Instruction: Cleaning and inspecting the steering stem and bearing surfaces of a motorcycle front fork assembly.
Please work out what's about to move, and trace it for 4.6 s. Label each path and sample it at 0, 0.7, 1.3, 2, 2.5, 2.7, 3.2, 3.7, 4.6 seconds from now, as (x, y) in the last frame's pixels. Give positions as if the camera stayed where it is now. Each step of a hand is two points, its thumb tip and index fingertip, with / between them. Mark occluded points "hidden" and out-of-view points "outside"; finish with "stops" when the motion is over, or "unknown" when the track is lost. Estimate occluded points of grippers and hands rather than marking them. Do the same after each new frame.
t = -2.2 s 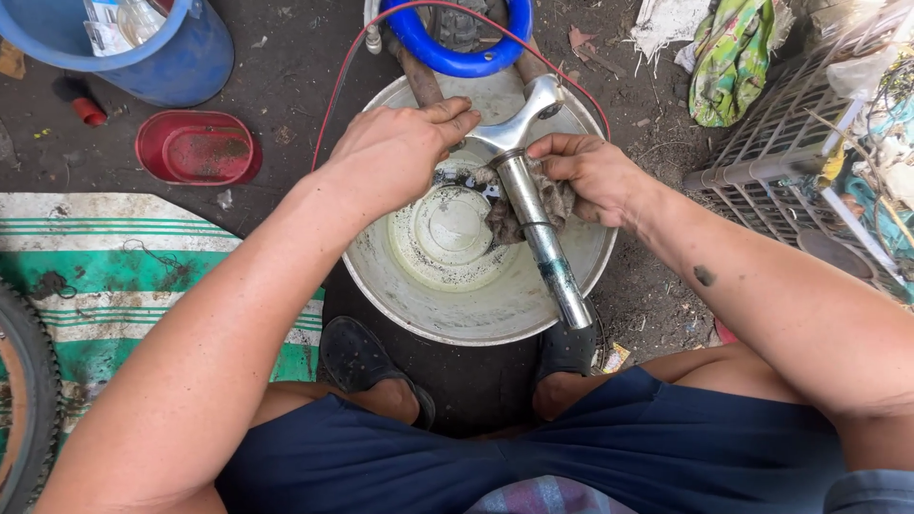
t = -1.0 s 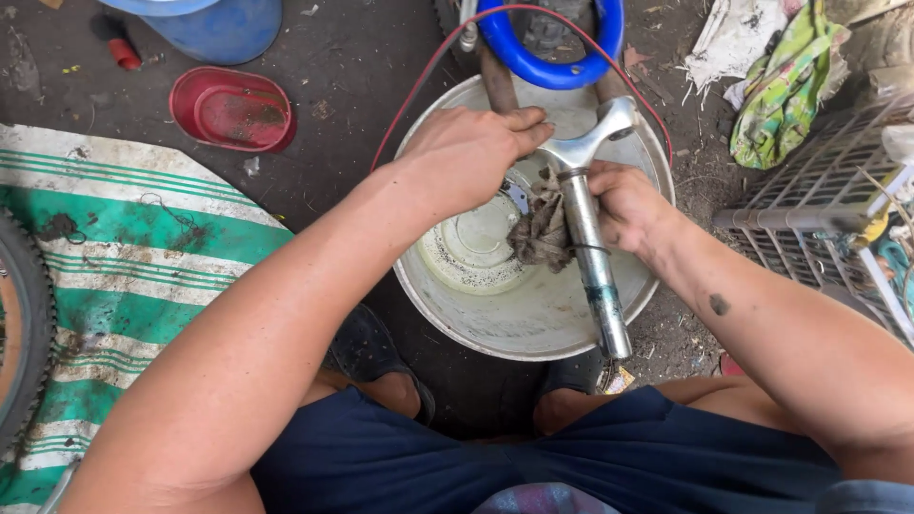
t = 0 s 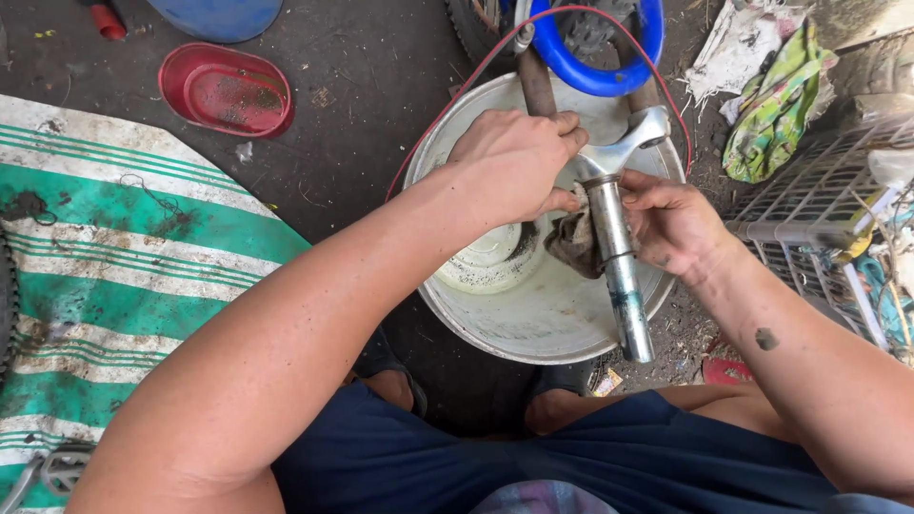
dirty brown rag: (574, 238) (572, 237) (608, 191) (554, 222) (560, 214) (555, 217) (557, 211) (566, 212) (558, 216)
left hand: (574, 197)/(583, 137) (534, 183)/(592, 131) (542, 181)/(591, 132) (538, 184)/(592, 134) (541, 178)/(587, 144) (542, 170)/(585, 147) (555, 177)/(587, 144) (542, 171)/(578, 150) (545, 176)/(580, 154)
right hand: (631, 210)/(596, 176) (612, 213)/(591, 189) (655, 161)/(636, 154) (608, 226)/(592, 189) (638, 219)/(605, 197) (626, 225)/(607, 184) (618, 200)/(590, 193) (638, 200)/(630, 178) (618, 216)/(606, 193)

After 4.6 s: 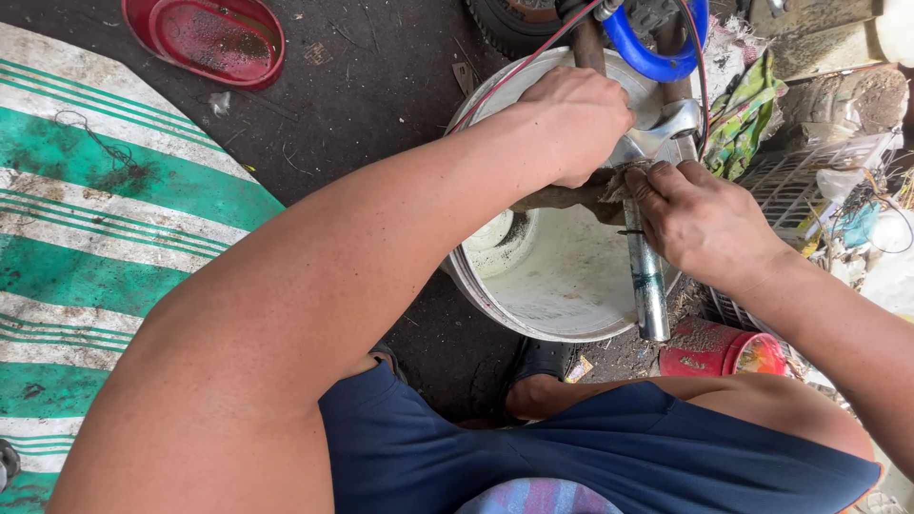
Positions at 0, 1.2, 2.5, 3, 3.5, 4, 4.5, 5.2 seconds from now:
dirty brown rag: (583, 196) (581, 193) (572, 208) (575, 202) (625, 191) (634, 157) (615, 130) (620, 137)
left hand: (572, 155)/(605, 137) (568, 145)/(610, 126) (569, 142)/(603, 131) (569, 141)/(600, 134) (574, 144)/(603, 134) (598, 128)/(588, 134) (640, 126)/(570, 132) (651, 114)/(577, 121)
right hand: (643, 199)/(633, 176) (620, 207)/(624, 177) (657, 198)/(646, 167) (641, 202)/(624, 164) (738, 175)/(702, 148) (716, 134)/(709, 107) (607, 178)/(650, 157) (629, 159)/(635, 119)

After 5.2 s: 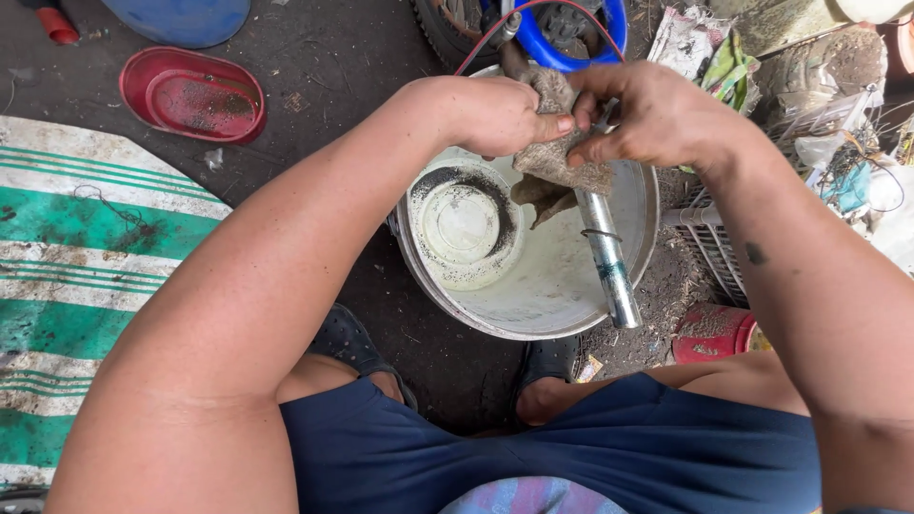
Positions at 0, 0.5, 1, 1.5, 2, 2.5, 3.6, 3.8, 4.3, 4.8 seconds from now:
dirty brown rag: (560, 147) (584, 143) (689, 139) (558, 190) (557, 199) (548, 215) (532, 207) (567, 200) (559, 206) (651, 147)
left hand: (577, 123)/(520, 137) (573, 138)/(502, 148) (527, 157)/(555, 141) (511, 150)/(556, 136) (519, 157)/(559, 126) (517, 156)/(558, 128) (518, 153)/(562, 128) (518, 159)/(559, 127) (519, 159)/(560, 127) (558, 145)/(566, 96)
right hand: (573, 166)/(573, 128) (611, 207)/(623, 185) (762, 92)/(759, 73) (599, 221)/(601, 217) (589, 238)/(574, 210) (578, 239)/(571, 205) (574, 239)/(588, 220) (593, 231)/(602, 207) (597, 221)/(600, 202) (718, 103)/(695, 121)

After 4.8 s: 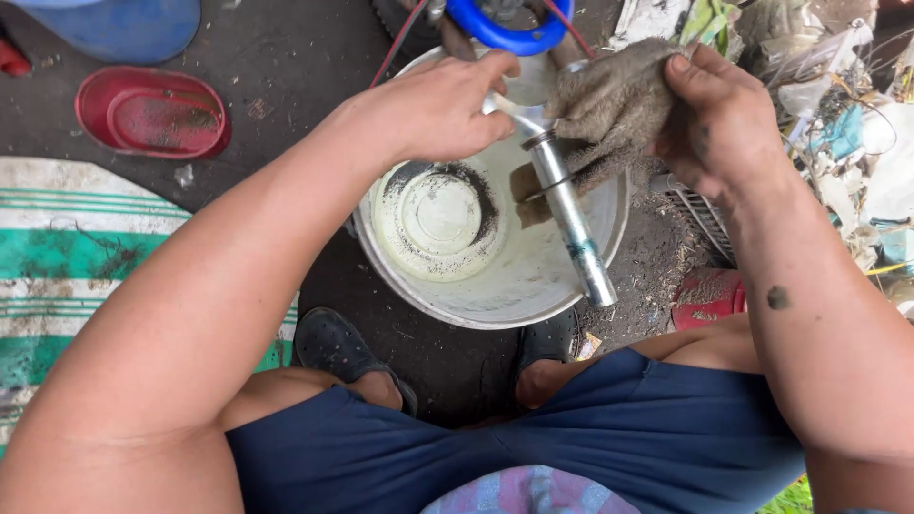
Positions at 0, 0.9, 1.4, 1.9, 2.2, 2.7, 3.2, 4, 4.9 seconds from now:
dirty brown rag: (607, 114) (546, 124) (555, 113) (516, 104) (516, 106) (525, 105) (534, 116) (525, 116) (547, 131)
left hand: (507, 123)/(514, 71) (524, 193)/(500, 93) (503, 173)/(499, 94) (450, 123)/(457, 93) (454, 121)/(463, 93) (474, 127)/(484, 99) (495, 99)/(489, 107) (486, 104)/(493, 98) (518, 199)/(498, 162)
right hand: (670, 60)/(649, 82) (577, 180)/(568, 161) (559, 133)/(554, 127) (504, 153)/(500, 130) (505, 153)/(500, 130) (518, 156)/(514, 136) (515, 168)/(527, 153) (518, 153)/(508, 150) (580, 173)/(565, 163)

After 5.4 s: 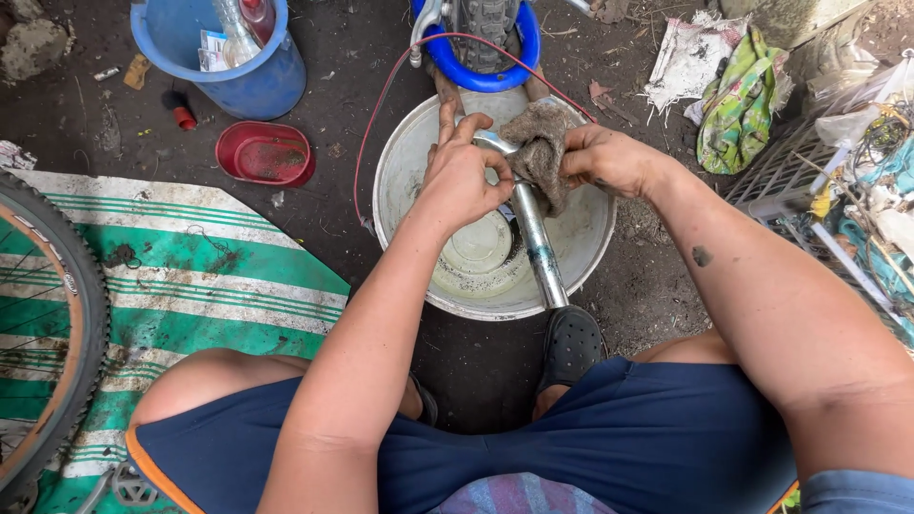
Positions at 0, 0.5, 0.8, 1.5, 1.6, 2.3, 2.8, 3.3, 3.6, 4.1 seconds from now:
dirty brown rag: (540, 147) (529, 157) (530, 153) (535, 159) (536, 162) (567, 117) (490, 98) (509, 104) (509, 102) (506, 109)
thin black ring: (507, 151) (507, 151) (507, 151) (507, 151) (507, 151) (507, 151) (507, 151) (519, 180) (523, 190) (528, 216)
left hand: (512, 187)/(509, 185) (502, 189)/(500, 183) (498, 185)/(504, 180) (469, 178)/(489, 138) (460, 166)/(495, 116) (540, 170)/(511, 81) (492, 76)/(463, 121) (513, 107)/(493, 152) (514, 102)/(496, 150) (499, 124)/(489, 146)
right hand: (559, 173)/(551, 169) (544, 189)/(539, 176) (528, 182)/(529, 177) (551, 197)/(544, 190) (559, 196)/(542, 186) (603, 92)/(573, 74) (557, 108)/(573, 134) (521, 166)/(516, 183) (518, 179)/(512, 186) (529, 216)/(519, 217)

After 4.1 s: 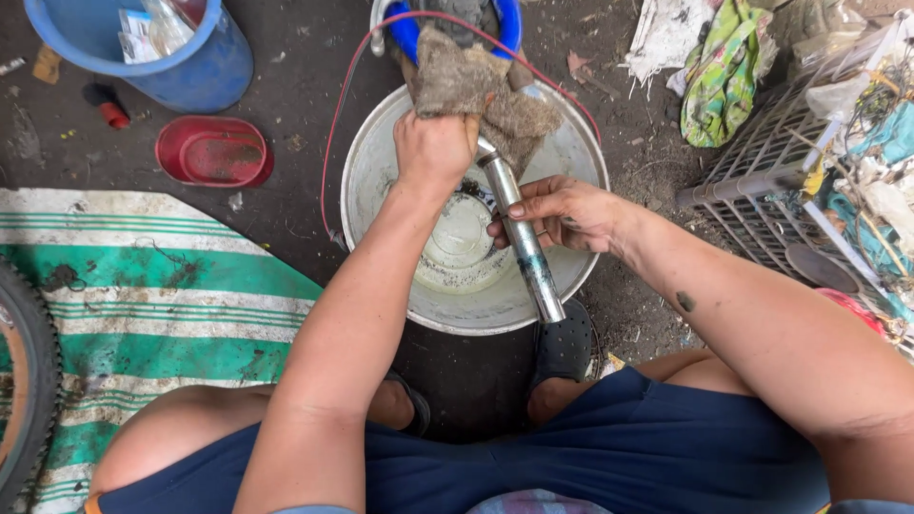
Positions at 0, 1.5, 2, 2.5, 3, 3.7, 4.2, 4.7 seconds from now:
dirty brown rag: (478, 93) (495, 89) (482, 93) (493, 94) (502, 85) (520, 66) (462, 40) (317, 109)
thin black ring: (511, 217) (566, 371) (612, 98) (601, 66) (592, 73) (638, 35) (687, 30) (609, 126)
left hand: (472, 110)/(463, 135) (491, 107)/(478, 126) (494, 108)/(458, 159) (502, 114)/(466, 157) (519, 114)/(484, 143) (542, 92)/(499, 136) outside/(401, 69) (398, 183)/(385, 113)
right hand: (513, 215)/(501, 215) (591, 367)/(564, 372) (634, 93)/(613, 101) (608, 70)/(592, 66) (602, 79)/(588, 67) (653, 30)/(617, 37) (713, 10)/(646, 34) (606, 188)/(577, 110)

